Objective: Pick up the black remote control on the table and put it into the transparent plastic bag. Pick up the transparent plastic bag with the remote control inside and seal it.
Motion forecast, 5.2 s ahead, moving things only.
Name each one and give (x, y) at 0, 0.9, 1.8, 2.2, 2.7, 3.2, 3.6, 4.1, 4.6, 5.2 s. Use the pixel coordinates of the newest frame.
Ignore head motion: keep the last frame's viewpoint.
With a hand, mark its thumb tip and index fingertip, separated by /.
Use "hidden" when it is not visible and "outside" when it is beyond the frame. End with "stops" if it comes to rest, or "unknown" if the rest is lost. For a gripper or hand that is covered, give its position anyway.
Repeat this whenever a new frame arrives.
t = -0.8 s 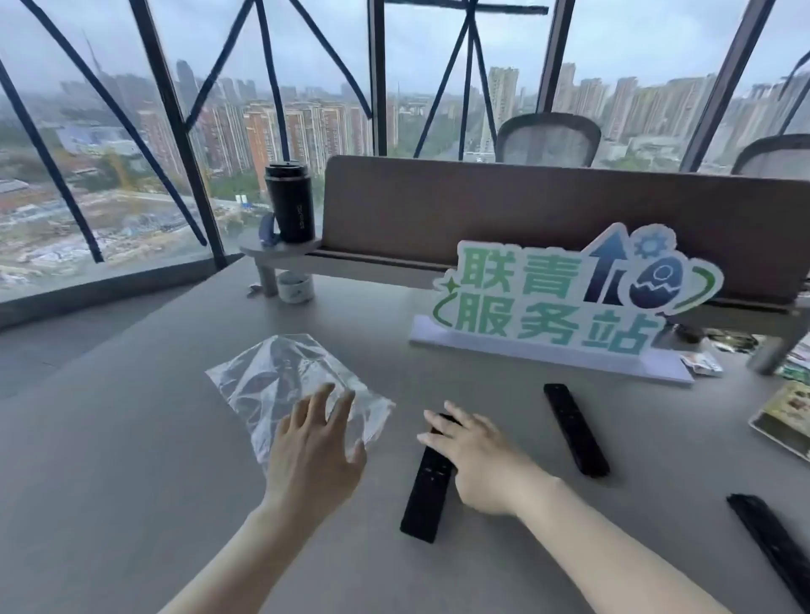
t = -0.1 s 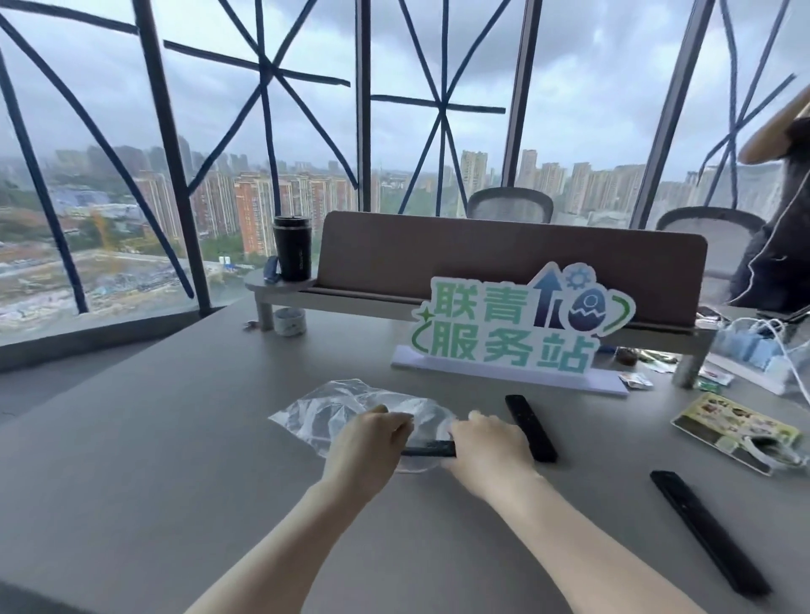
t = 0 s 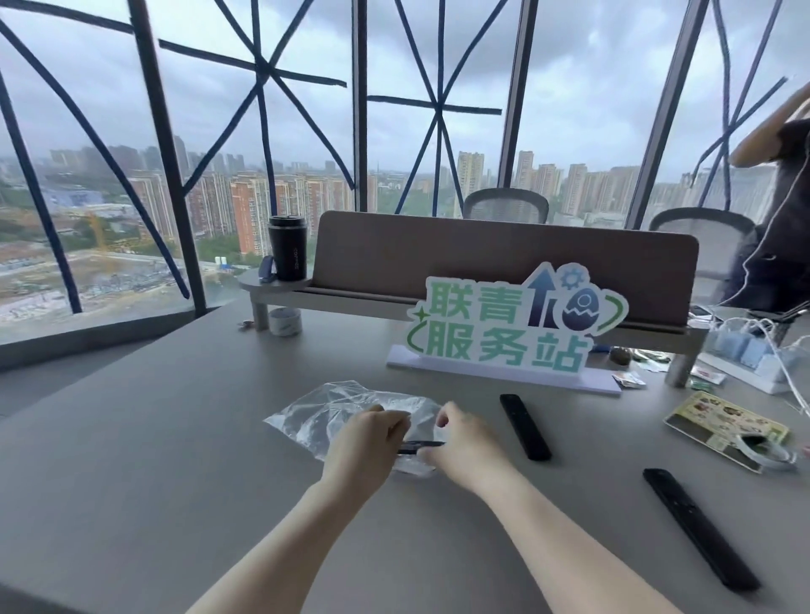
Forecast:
transparent plastic zip bag: (348, 423) (354, 416) (421, 444) (407, 447) (397, 453) (394, 451) (392, 448) (394, 449) (407, 447) (493, 469)
black remote control: (408, 447) (436, 488) (436, 488) (436, 488) (436, 488) (436, 488) (436, 488) (436, 488) (414, 463) (436, 509)
black remote control: (525, 427) (504, 468) (443, 468) (443, 468) (443, 468) (443, 468) (443, 468) (443, 468) (441, 449) (519, 538)
black remote control: (700, 528) (700, 528) (661, 531) (422, 599) (422, 599) (407, 582) (520, 556) (437, 480) (427, 468) (488, 548)
left hand: (405, 420)/(395, 440) (410, 423)/(415, 429) (476, 439)/(480, 433) (460, 448)/(466, 442) (440, 456)/(447, 448) (433, 446)/(441, 441) (427, 439)/(434, 433) (428, 446)/(416, 457) (358, 457)/(381, 431) (406, 348)/(411, 325)
right hand: (422, 449)/(434, 430) (517, 463)/(550, 477) (653, 536)/(686, 554) (500, 518)/(526, 527) outside/(405, 583) (412, 585)/(434, 561) (529, 559)/(545, 573) (483, 482)/(496, 465) (488, 439)/(476, 439) (558, 315)/(546, 315)

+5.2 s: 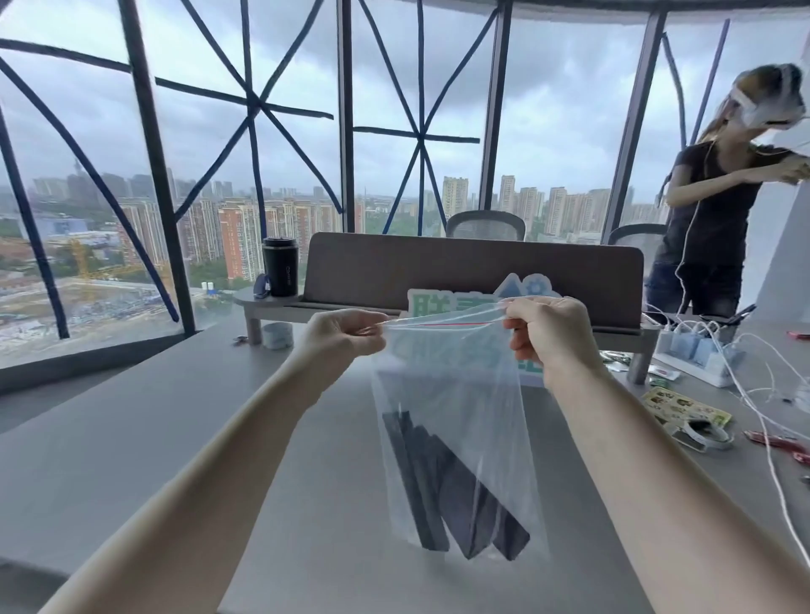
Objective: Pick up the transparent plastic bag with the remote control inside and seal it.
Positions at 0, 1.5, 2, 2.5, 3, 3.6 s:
transparent plastic zip bag: (458, 437) (492, 427) (488, 432) (473, 420) (463, 421) (394, 400)
black remote control: (415, 482) (425, 476) (424, 479) (410, 467) (408, 471) (344, 439)
black remote control: (487, 505) (478, 508) (480, 516) (467, 501) (465, 498) (400, 474)
black remote control: (453, 496) (455, 502) (452, 510) (440, 492) (438, 494) (370, 461)
left hand: (385, 341)/(389, 321) (458, 310)/(463, 314) (457, 308)/(460, 317) (442, 299)/(443, 309) (434, 300)/(434, 311) (345, 281)/(352, 287)
right hand: (508, 310)/(499, 310) (468, 312)/(475, 325) (467, 303)/(477, 323) (461, 290)/(462, 302) (450, 298)/(462, 316) (468, 321)/(489, 339)

